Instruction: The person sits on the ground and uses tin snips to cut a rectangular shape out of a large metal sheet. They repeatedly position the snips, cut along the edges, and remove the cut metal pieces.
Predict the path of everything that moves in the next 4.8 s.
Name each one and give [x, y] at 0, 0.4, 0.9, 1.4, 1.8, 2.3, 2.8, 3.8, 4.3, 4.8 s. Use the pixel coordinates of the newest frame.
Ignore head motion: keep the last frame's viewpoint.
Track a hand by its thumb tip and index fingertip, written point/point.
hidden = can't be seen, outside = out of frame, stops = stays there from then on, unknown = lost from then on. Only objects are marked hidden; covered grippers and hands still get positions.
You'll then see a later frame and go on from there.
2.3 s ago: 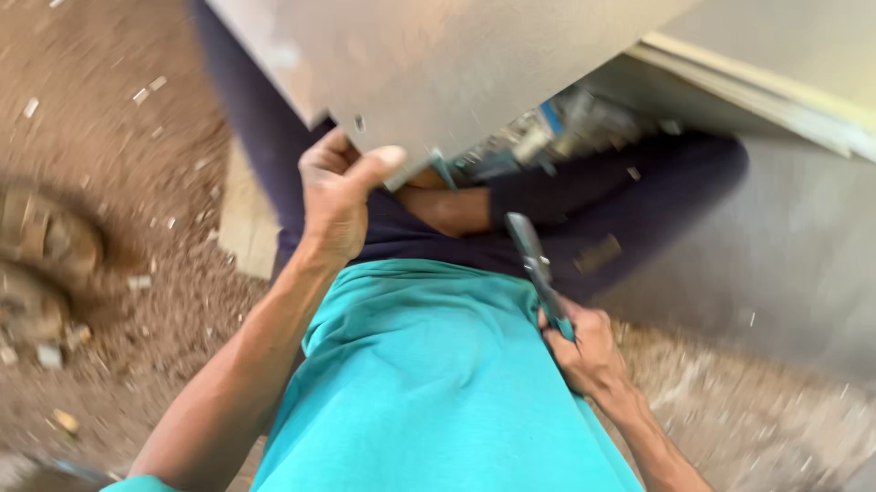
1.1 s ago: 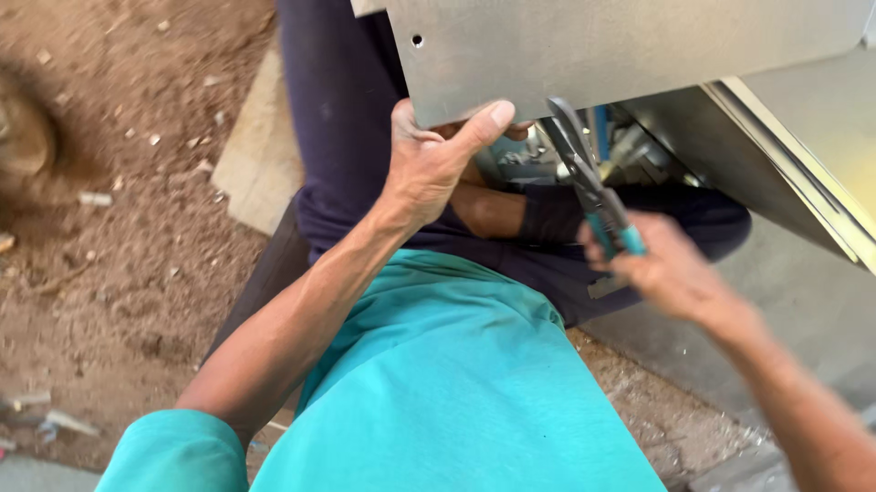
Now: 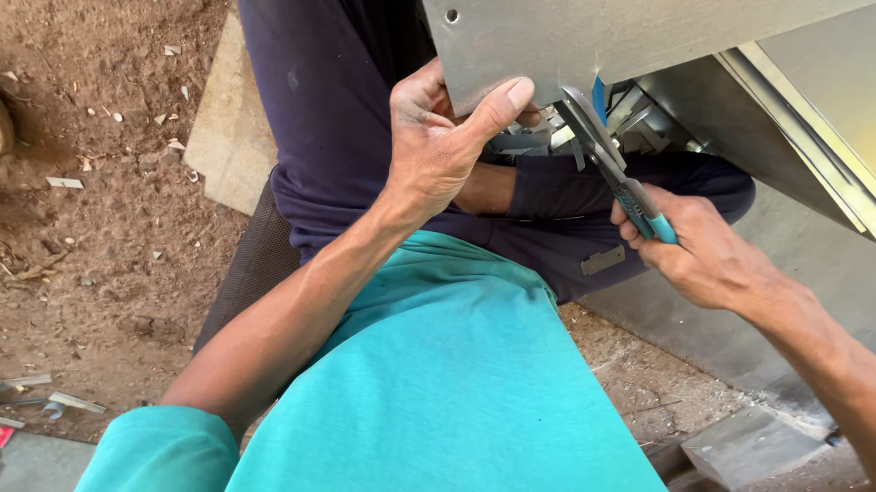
notched metal sheet: [602, 34] [602, 33] [601, 45] [620, 46] [641, 40] outside outside hidden hidden hidden
large metal sheet with corner holes: [832, 75] [832, 75] [832, 75] [832, 75] [832, 75] [832, 75] [832, 75] [832, 75] outside outside
teal-handled tin snips: [616, 175] [618, 166] [555, 203] [607, 175] [550, 188] [541, 310] [533, 306] stops
left hand: [516, 95]/[517, 78] [519, 95]/[519, 78] [534, 101]/[532, 89] [511, 102]/[516, 76] [507, 105]/[509, 71] outside [503, 20]/[511, 34] outside outside [612, 183]/[773, 117]
right hand: [644, 249]/[627, 226] [645, 242]/[633, 225] [536, 288]/[522, 249] [600, 242]/[586, 228] [546, 264]/[530, 245] [559, 363]/[569, 327] [646, 289]/[646, 246] outside [856, 182]/outside [646, 307]/[659, 281]

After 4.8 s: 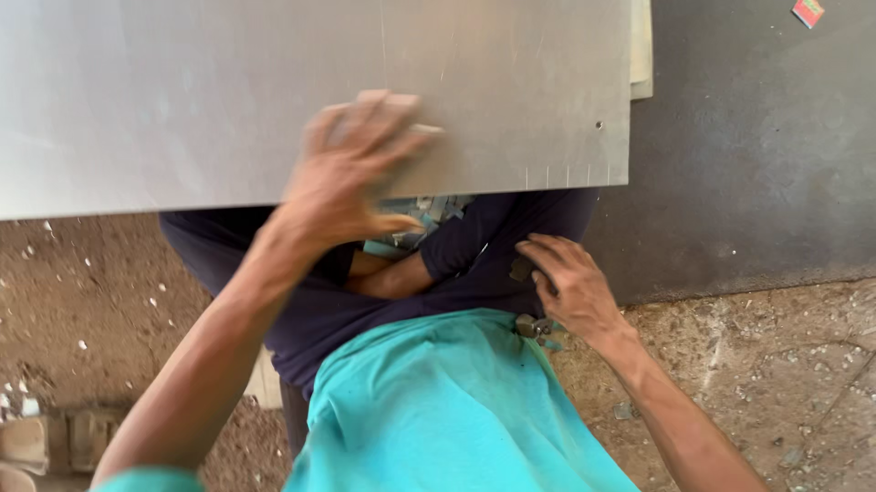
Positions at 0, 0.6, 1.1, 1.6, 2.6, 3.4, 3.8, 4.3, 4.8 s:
large metal sheet with corner holes: [315, 96] [380, 154] [391, 168] [391, 174] [385, 184] [274, 224] [234, 236] [251, 236] [297, 188]
teal-handled tin snips: [534, 328] [534, 328] [534, 328] [534, 328] [534, 328] [468, 275] [398, 272] [413, 262] [450, 273]
small dark metal marking gauge: [521, 267] [623, 234] [616, 238] [670, 236] [516, 235] stops
left hand: [403, 236]/[421, 138] [458, 208]/[532, 180] [463, 230]/[538, 189] [460, 230]/[534, 189] [525, 288]/[516, 257] [272, 293]/[266, 280] [274, 297]/[285, 292] [236, 291]/[252, 271] [402, 209]/[412, 210]
right hand: [545, 278]/[530, 255] [620, 240]/[629, 227] [604, 238]/[610, 228] [670, 248]/[664, 239] [550, 273]/[558, 253] [500, 320]/[494, 316] [434, 317]/[415, 303] [453, 298]/[444, 291] [437, 356]/[423, 321]

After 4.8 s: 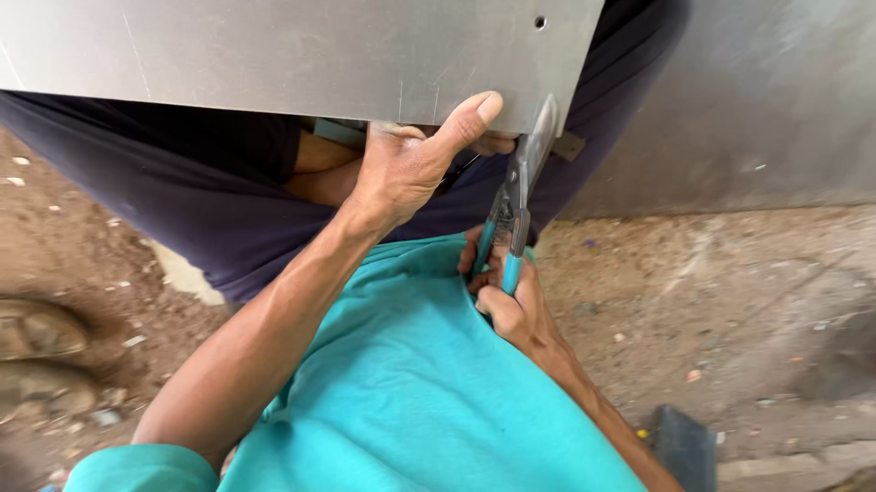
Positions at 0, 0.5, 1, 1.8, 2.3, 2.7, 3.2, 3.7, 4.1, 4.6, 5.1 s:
large metal sheet with corner holes: [315, 52] [314, 59] [309, 56] outside outside outside outside [358, 49] [296, 24] [293, 30] [288, 34]
teal-handled tin snips: [516, 198] [509, 193] [520, 168] [571, 224] [598, 232] [645, 163] [660, 164] [550, 237] [421, 196] [426, 186] [425, 176]
rectangular metal offcut: hidden hidden [562, 81] [631, 61] [584, 82] stops
left hand: [489, 110]/[496, 109] [486, 117]/[483, 119] [472, 141]/[470, 156] [673, 115]/[599, 56] [518, 160]/[498, 77] [698, 84]/[685, 74] [718, 86]/[699, 75] [305, 152]/[309, 140] [272, 204]/[236, 141] [277, 204]/[248, 136] [234, 211]/[225, 166]
right hand: [490, 302]/[469, 252] [475, 263]/[466, 252] [476, 250]/[467, 222] [552, 291]/[544, 280] [569, 276]/[565, 261] [579, 253]/[567, 210] [592, 243]/[579, 220] [570, 294]/[548, 272] [475, 264]/[435, 229] [472, 247]/[468, 234] [489, 226]/[486, 211]

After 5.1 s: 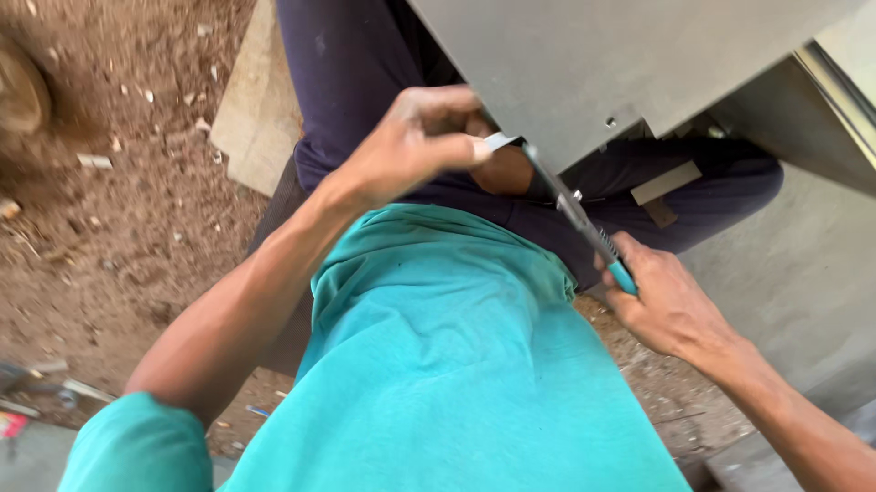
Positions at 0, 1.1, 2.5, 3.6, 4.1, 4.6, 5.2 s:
large metal sheet with corner holes: [602, 61] [588, 36] [645, 75] [615, 47] [699, 66] [653, 48] [639, 59]
teal-handled tin snips: [578, 219] [640, 257] [693, 287] [695, 276] [608, 295] [598, 297] [599, 276]
narrow metal sliver: [500, 141] [689, 224] [748, 246] hidden [765, 248] hidden hidden
left hand: [499, 167]/[504, 125] [709, 201]/[691, 184] [753, 220]/[737, 217] [733, 218]/[717, 209] [775, 303]/[772, 233] [780, 269]/[759, 242] [616, 62]/[615, 75]
right hand: [615, 288]/[613, 274] [584, 307]/[576, 296] [657, 336]/[650, 324] [632, 321]/[634, 301] [567, 337]/[565, 326] [561, 330]/[559, 327] [570, 327]/[563, 320]

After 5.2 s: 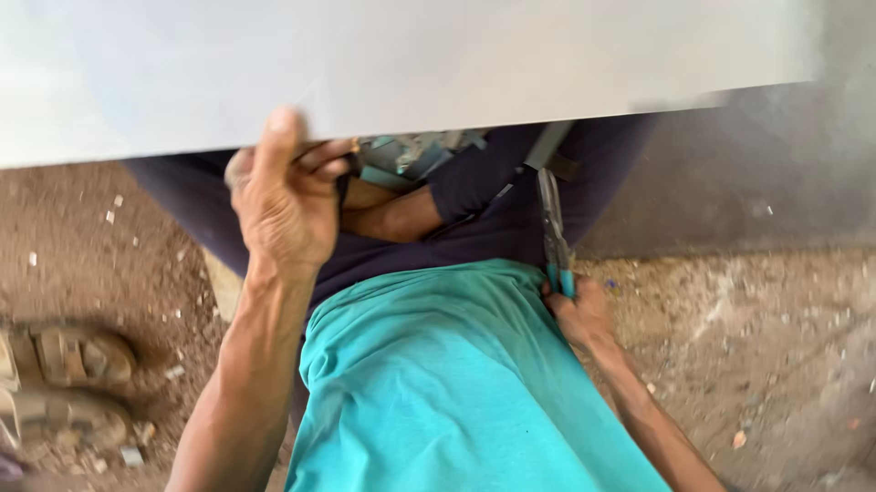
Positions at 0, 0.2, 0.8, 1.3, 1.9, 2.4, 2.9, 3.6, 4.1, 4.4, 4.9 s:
large metal sheet with corner holes: [397, 66] [385, 68] [364, 78] [340, 78] [298, 90] [342, 84] [358, 91] [276, 115] [282, 129] [262, 137] [292, 144]
teal-handled tin snips: [554, 235] [538, 219] [520, 169] [533, 158] [531, 155] [585, 214] [545, 188] [379, 182] [389, 175] [420, 155] [457, 149]
left hand: [303, 112]/[319, 117] [413, 120]/[428, 118] [422, 114]/[436, 113] [458, 97]/[469, 92] [516, 104]/[522, 122] [550, 103]/[536, 87] [24, 211]/[59, 187] [246, 163]/[263, 155] [257, 165]/[260, 152] [312, 135]/[319, 130] [453, 113]/[460, 87]
right hand: [554, 298]/[548, 294] [564, 289]/[549, 270] [570, 244]/[557, 227] [526, 250]/[513, 216] [477, 229]/[481, 231] [558, 275]/[553, 271] [532, 259]/[524, 247] [460, 252]/[433, 238] [462, 214]/[455, 210] [475, 218]/[455, 204] [451, 238]/[450, 235]

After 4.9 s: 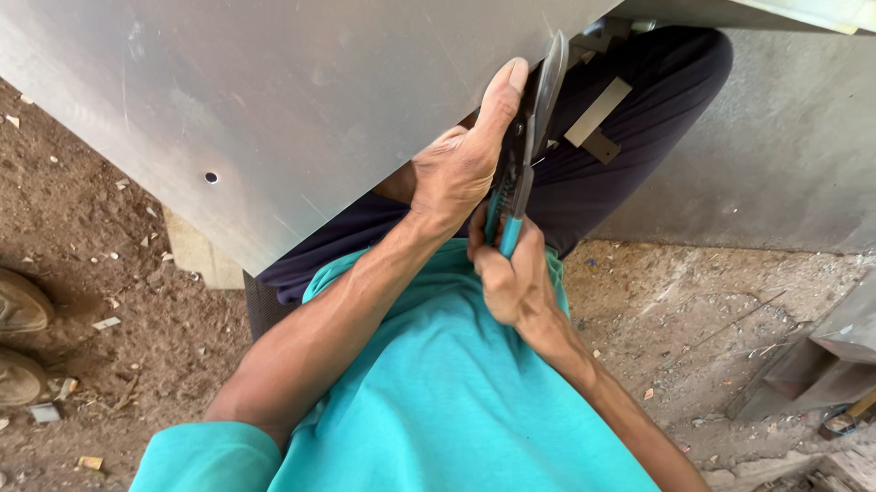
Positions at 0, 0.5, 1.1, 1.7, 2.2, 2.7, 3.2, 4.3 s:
large metal sheet with corner holes: [301, 96] [258, 73] [285, 45] [546, 40] outside outside [527, 12] [588, 44]
teal-handled tin snips: [524, 157] [555, 195] [537, 266] [537, 266] [537, 266] [537, 266] [537, 266] [592, 302]
small dark metal marking gauge: [600, 145] [600, 145] [600, 156] [708, 130] [718, 106] [735, 100] hidden [594, 245]
left hand: [510, 103]/[522, 72] [546, 52]/[525, 71] [217, 164]/[204, 164] [588, 144]/[557, 193] [596, 158]/[570, 191] [584, 131]/[565, 157] [600, 137]/[580, 129] [692, 172]/[671, 162]
right hand: [484, 248]/[480, 241] [578, 253]/[586, 239] [618, 161]/[624, 161] [731, 136]/[751, 120] [737, 173]/[721, 159] [760, 127]/[773, 105] [778, 138]/[752, 128] [577, 326]/[567, 308]

